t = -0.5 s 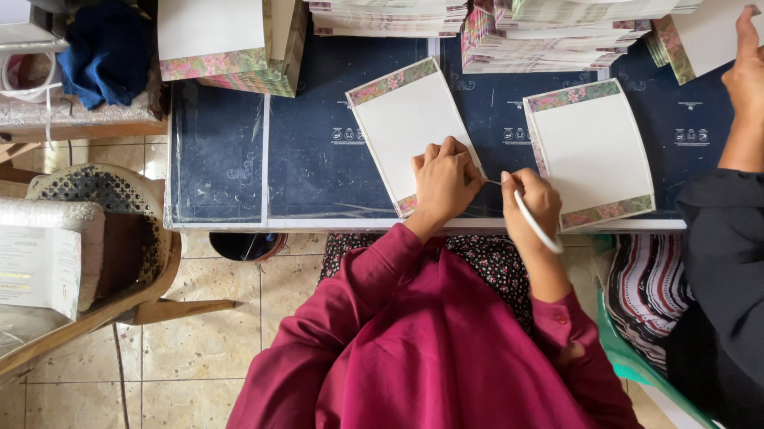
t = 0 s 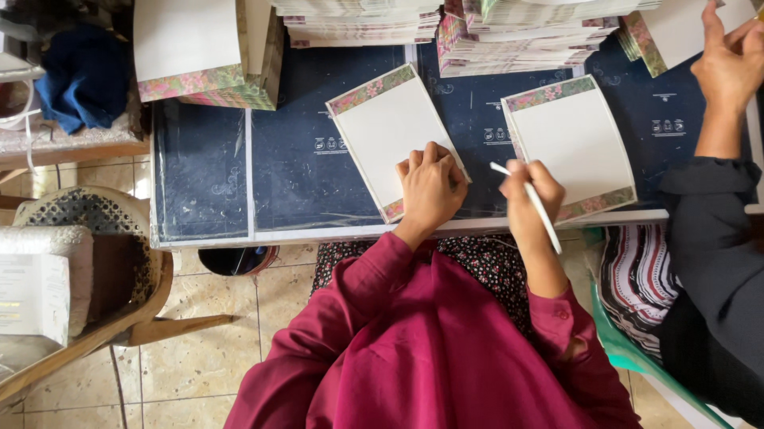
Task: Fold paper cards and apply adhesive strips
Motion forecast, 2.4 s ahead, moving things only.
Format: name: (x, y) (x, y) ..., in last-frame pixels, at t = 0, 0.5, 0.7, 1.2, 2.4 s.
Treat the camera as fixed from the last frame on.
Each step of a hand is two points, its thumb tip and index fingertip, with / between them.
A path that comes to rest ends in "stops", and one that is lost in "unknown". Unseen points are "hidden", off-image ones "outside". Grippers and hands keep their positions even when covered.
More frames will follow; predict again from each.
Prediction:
white card with floral borders: (398, 142) (406, 153) (522, 146) (571, 133) (565, 133)
roll of white adhesive tape: (542, 218) (522, 218) (654, 234) (667, 216) (557, 234)
bunch of floral-bordered cards: (189, 43) (189, 43) (189, 43) (183, 40) (224, 116)
left hand: (462, 192)/(454, 190) (435, 199)/(433, 193) (323, 158)/(309, 147) (189, 48)/(198, 66) (193, 138)/(157, 132)
right hand: (516, 170)/(510, 193) (480, 189)/(489, 183) (605, 185)/(627, 183) (635, 168)/(655, 172) (517, 221)/(521, 216)

